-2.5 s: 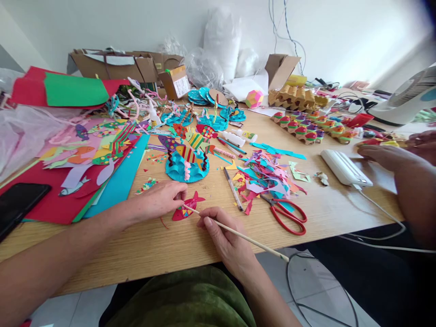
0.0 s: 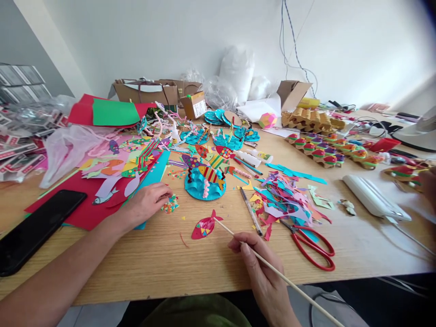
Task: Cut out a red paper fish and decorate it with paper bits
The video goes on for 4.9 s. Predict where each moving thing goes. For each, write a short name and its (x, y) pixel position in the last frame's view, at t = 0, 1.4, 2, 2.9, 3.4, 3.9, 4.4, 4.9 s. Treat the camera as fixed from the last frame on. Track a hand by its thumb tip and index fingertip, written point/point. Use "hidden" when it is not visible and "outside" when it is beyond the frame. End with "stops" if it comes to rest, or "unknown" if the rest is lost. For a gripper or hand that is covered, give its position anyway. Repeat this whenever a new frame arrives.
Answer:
left hand: (169, 197)/(172, 199) (170, 198)/(170, 201) (168, 197)/(167, 200) (168, 198)/(169, 202) (171, 207)/(173, 210) (170, 205)/(170, 209) (171, 201)/(168, 203) (169, 206)/(169, 209)

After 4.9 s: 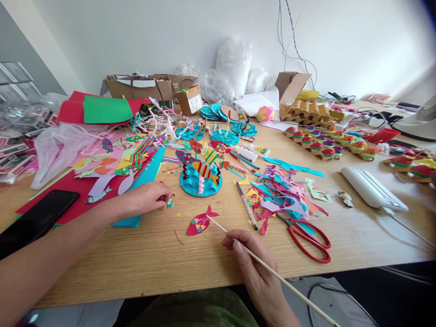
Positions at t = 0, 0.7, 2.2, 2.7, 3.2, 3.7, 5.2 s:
long wooden stick: (270, 271) (271, 271) (228, 259) (231, 260) (231, 259) (230, 257) (267, 263)
left hand: (164, 203)/(164, 207) (173, 202)/(170, 199) (201, 220)/(200, 222) (182, 208)/(183, 209) (178, 206)/(181, 207) (201, 219)/(203, 223) (199, 219)/(196, 227)
right hand: (234, 243)/(226, 240) (234, 242)/(225, 241) (206, 222)/(200, 226) (211, 222)/(206, 230) (212, 222)/(205, 229) (211, 222)/(204, 228) (232, 241)/(226, 244)

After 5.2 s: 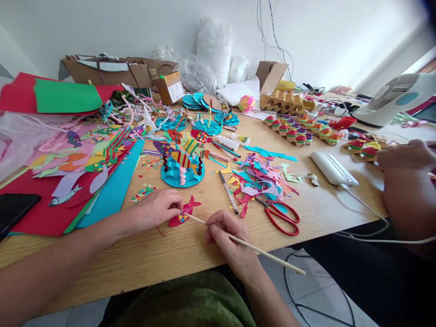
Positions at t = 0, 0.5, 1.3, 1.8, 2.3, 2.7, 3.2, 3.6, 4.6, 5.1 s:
long wooden stick: (244, 243) (241, 245) (243, 250) (241, 248) (239, 244) (240, 233) (235, 216) (233, 218) (229, 219) (232, 221)
left hand: (182, 210)/(179, 218) (182, 210)/(177, 220) (181, 205)/(180, 214) (183, 209)/(182, 215) (176, 209)/(177, 216) (163, 222)/(175, 229) (165, 221)/(177, 227) stops
right hand: (212, 227)/(207, 230) (210, 227)/(204, 229) (211, 227)/(204, 230) (209, 227)/(203, 230) (208, 226)/(201, 231) (204, 220)/(201, 225) (204, 210)/(200, 222) (202, 212)/(198, 225) (199, 212)/(195, 223) (200, 214)/(197, 227)

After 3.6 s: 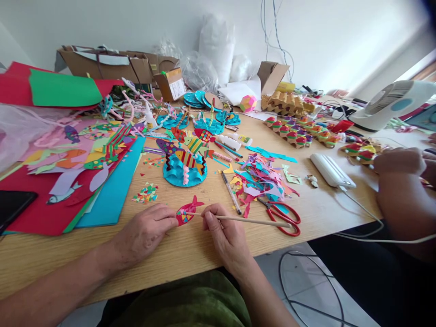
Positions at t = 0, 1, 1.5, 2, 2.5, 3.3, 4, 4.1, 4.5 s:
long wooden stick: (238, 219) (235, 220) (238, 222) (236, 222) (239, 223) (237, 223) (262, 236) (270, 241) (269, 243)
left hand: (171, 221)/(182, 226) (170, 221)/(181, 227) (171, 221)/(181, 227) (172, 220)/(180, 226) (171, 220)/(180, 227) (171, 220)/(180, 227) (160, 209)/(172, 211) (157, 201)/(163, 202) (161, 204)/(160, 208)
right hand: (207, 212)/(203, 225) (204, 212)/(199, 223) (206, 214)/(202, 228) (205, 214)/(201, 225) (205, 214)/(200, 225) (204, 214)/(200, 227) (219, 217)/(212, 225) (225, 221)/(217, 227) (226, 223)/(218, 228)

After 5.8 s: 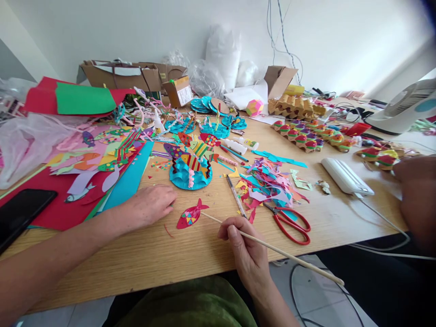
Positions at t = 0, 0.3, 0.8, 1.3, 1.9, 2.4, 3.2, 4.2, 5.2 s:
long wooden stick: (271, 247) (271, 247) (269, 246) (267, 243) (266, 243) (261, 242) (255, 241) (253, 242) (251, 241)
left hand: (169, 205)/(169, 209) (168, 204)/(170, 209) (188, 209)/(186, 216) (198, 210)/(193, 218) (196, 210)/(193, 218) (194, 209)/(192, 213) (187, 210)/(187, 216) (176, 224)/(188, 230) (175, 224)/(188, 228)
right hand: (229, 226)/(221, 233) (228, 226)/(221, 233) (229, 226)/(221, 232) (231, 224)/(221, 232) (230, 224)/(221, 232) (226, 225)/(218, 234) (219, 225)/(212, 232) stops

